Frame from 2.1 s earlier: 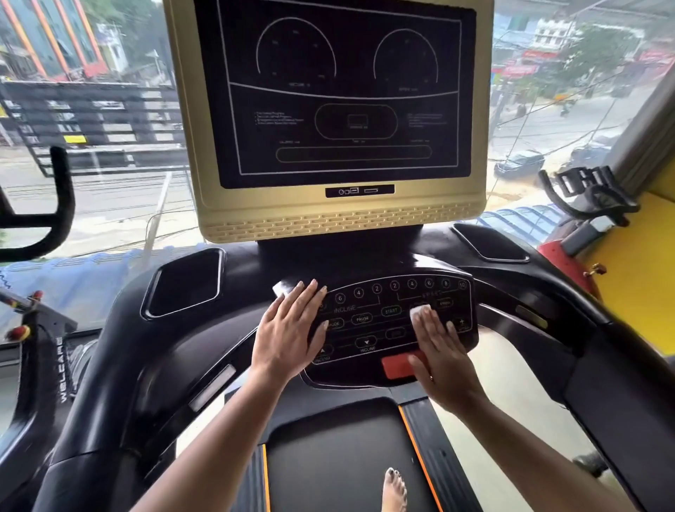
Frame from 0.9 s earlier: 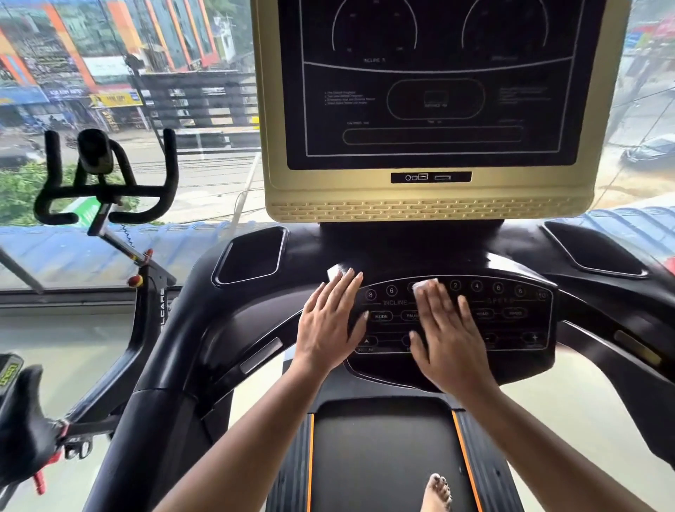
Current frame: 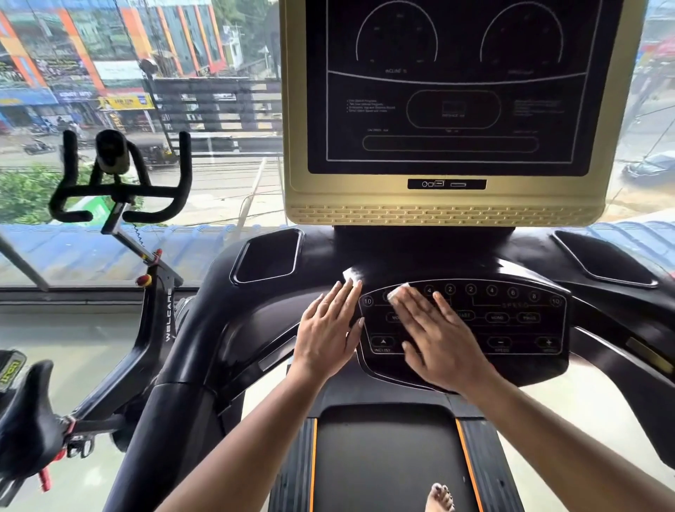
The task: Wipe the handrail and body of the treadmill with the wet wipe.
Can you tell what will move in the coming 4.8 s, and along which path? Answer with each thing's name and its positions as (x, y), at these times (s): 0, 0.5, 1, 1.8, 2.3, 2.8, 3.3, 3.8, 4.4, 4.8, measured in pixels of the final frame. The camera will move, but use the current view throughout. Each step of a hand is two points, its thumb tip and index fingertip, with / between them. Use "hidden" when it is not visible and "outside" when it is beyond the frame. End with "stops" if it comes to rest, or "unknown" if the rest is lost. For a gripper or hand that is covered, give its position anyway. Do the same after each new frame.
white wet wipe: (399, 292) (386, 290) (404, 328) (493, 340) (499, 366) (430, 355) (484, 352) (517, 358) (521, 391) (397, 390)
left hand: (358, 316)/(353, 282) (349, 313)/(352, 282) (358, 317)/(352, 283) (399, 316)/(397, 283) (400, 316)/(397, 284) (398, 316)/(396, 284) (399, 317)/(396, 284) (411, 317)/(406, 282) (410, 317)/(406, 284) (405, 319)/(406, 287)
right hand: (405, 335)/(401, 290) (391, 332)/(389, 291) (402, 368)/(406, 326) (487, 371)/(495, 345) (497, 397)/(500, 368) (444, 366)/(437, 351) (485, 375)/(491, 350) (506, 377)/(529, 356) (505, 396)/(495, 387) (392, 398)/(395, 378)

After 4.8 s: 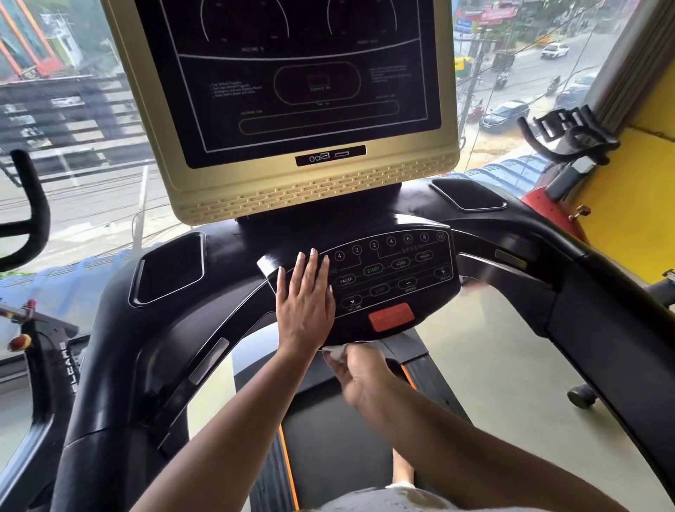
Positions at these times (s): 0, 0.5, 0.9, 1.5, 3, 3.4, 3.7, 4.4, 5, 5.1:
white wet wipe: (334, 353) (332, 308) (316, 201) (237, 196) (235, 200) (277, 192) (271, 190) (337, 179) (388, 168) (378, 169)
left hand: (325, 287)/(319, 258) (296, 278)/(297, 251) (274, 219)/(277, 200) (205, 215)/(169, 182) (195, 183)/(150, 155) (220, 195)/(153, 168) (243, 192)/(162, 181) (304, 178)/(223, 169) (352, 174)/(291, 150) (360, 176)/(311, 142)
right hand: (332, 362)/(330, 343) (342, 321)/(326, 305) (313, 202)/(315, 198) (261, 195)/(242, 196) (247, 227)/(220, 206) (297, 207)/(273, 195) (290, 213)/(264, 197) (350, 200)/(328, 183) (389, 195)/(373, 174) (384, 196)/(367, 177)

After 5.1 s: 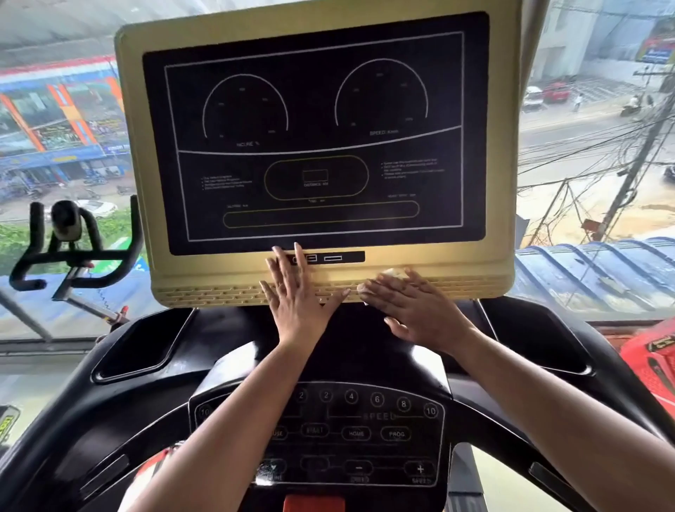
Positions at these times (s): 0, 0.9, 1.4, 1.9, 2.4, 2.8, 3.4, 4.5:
white wet wipe: (385, 279) (488, 264) (494, 250) (477, 256) (438, 255) (383, 248) (334, 254) (216, 265)
left hand: (350, 288)/(292, 244) (417, 281)/(390, 231) (416, 280)/(391, 231) (406, 282)/(387, 234) (372, 284)/(367, 240) (332, 286)/(333, 247) (284, 291)/(282, 253) (213, 295)/(186, 253)
right hand: (388, 313)/(365, 288) (473, 294)/(496, 255) (471, 281)/(502, 246) (453, 287)/(480, 251) (418, 288)/(439, 252) (342, 278)/(382, 247) (296, 272)/(336, 248) (207, 305)/(213, 263)

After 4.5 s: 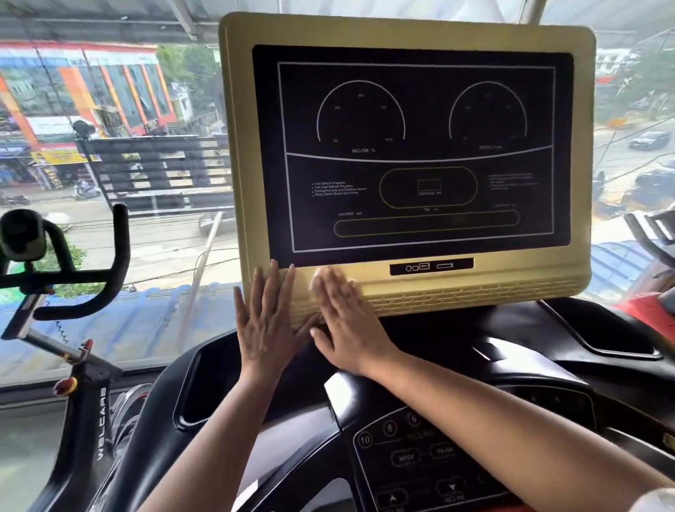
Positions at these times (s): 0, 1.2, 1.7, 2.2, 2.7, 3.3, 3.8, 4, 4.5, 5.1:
white wet wipe: (323, 278) (268, 234) (270, 170) (240, 119) (238, 58) (224, 47) (240, 27) (290, 17) (298, 33) (316, 27)
left hand: (316, 312)/(282, 267) (292, 320)/(240, 267) (292, 301)/(239, 239) (281, 244)/(233, 198) (267, 192)/(226, 149) (266, 134)/(222, 90) (250, 74)/(213, 24) (258, 65)/(220, 13) (258, 62)/(220, 13) (259, 65)/(227, 12)
right hand: (316, 323)/(318, 276) (265, 285)/(242, 249) (262, 213)/(240, 173) (255, 167)/(225, 126) (255, 104)/(230, 60) (244, 91)/(215, 48) (268, 60)/(241, 23) (297, 53)/(288, 9) (313, 70)/(301, 33) (323, 73)/(317, 24)

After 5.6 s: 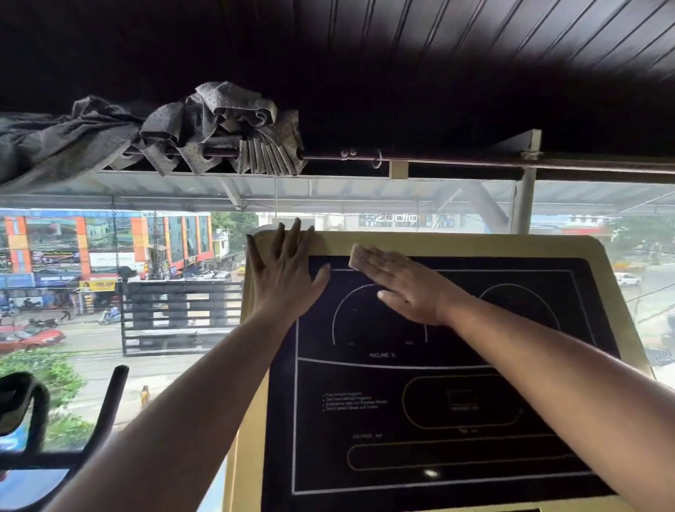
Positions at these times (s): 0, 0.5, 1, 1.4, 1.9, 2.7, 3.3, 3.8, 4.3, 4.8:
white wet wipe: (358, 257) (404, 247) (453, 246) (508, 237) (567, 240) (594, 273) (604, 303) (626, 336) (658, 433) (651, 420)
left hand: (328, 259)/(308, 219) (382, 261)/(362, 219) (430, 260)/(406, 220) (482, 263)/(460, 220) (549, 265)/(530, 223) (589, 285)/(559, 243) (604, 323)/(588, 278) (619, 361)/(592, 308) (627, 413)/(596, 353) (629, 456)/(602, 390)
right hand: (380, 286)/(361, 250) (415, 286)/(402, 244) (467, 285)/(455, 242) (506, 267)/(503, 231) (581, 272)/(557, 237) (605, 292)/(593, 275) (617, 312)/(603, 306) (636, 334)/(622, 341) (671, 442)/(654, 435) (663, 430)/(656, 424)

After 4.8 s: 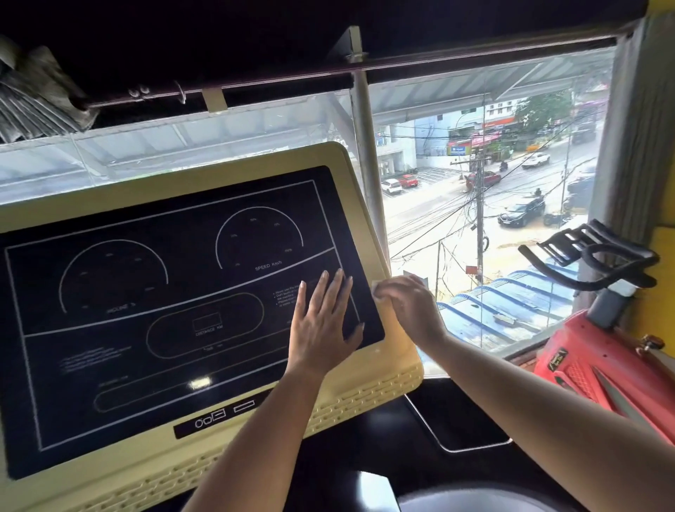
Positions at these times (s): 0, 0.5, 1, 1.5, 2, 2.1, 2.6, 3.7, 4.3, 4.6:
white wet wipe: (378, 291) (361, 315) (330, 338) (307, 354) (283, 356) (288, 348) (247, 372) (172, 352) (80, 405) (52, 391)
left hand: (359, 323)/(343, 278) (336, 360)/(327, 317) (299, 375)/(292, 334) (285, 378)/(276, 339) (270, 383)/(256, 344) (264, 386)/(251, 347) (217, 415)/(209, 371) (101, 450)/(87, 406) (61, 477)/(17, 427) (53, 485)/outside
right hand: (386, 297)/(380, 293) (371, 331)/(357, 314) (344, 354)/(327, 334) (312, 378)/(304, 350) (301, 380)/(282, 353) (305, 370)/(286, 346) (272, 396)/(251, 358) (165, 402)/(181, 347) (76, 473)/(79, 409) (60, 443)/(62, 389)

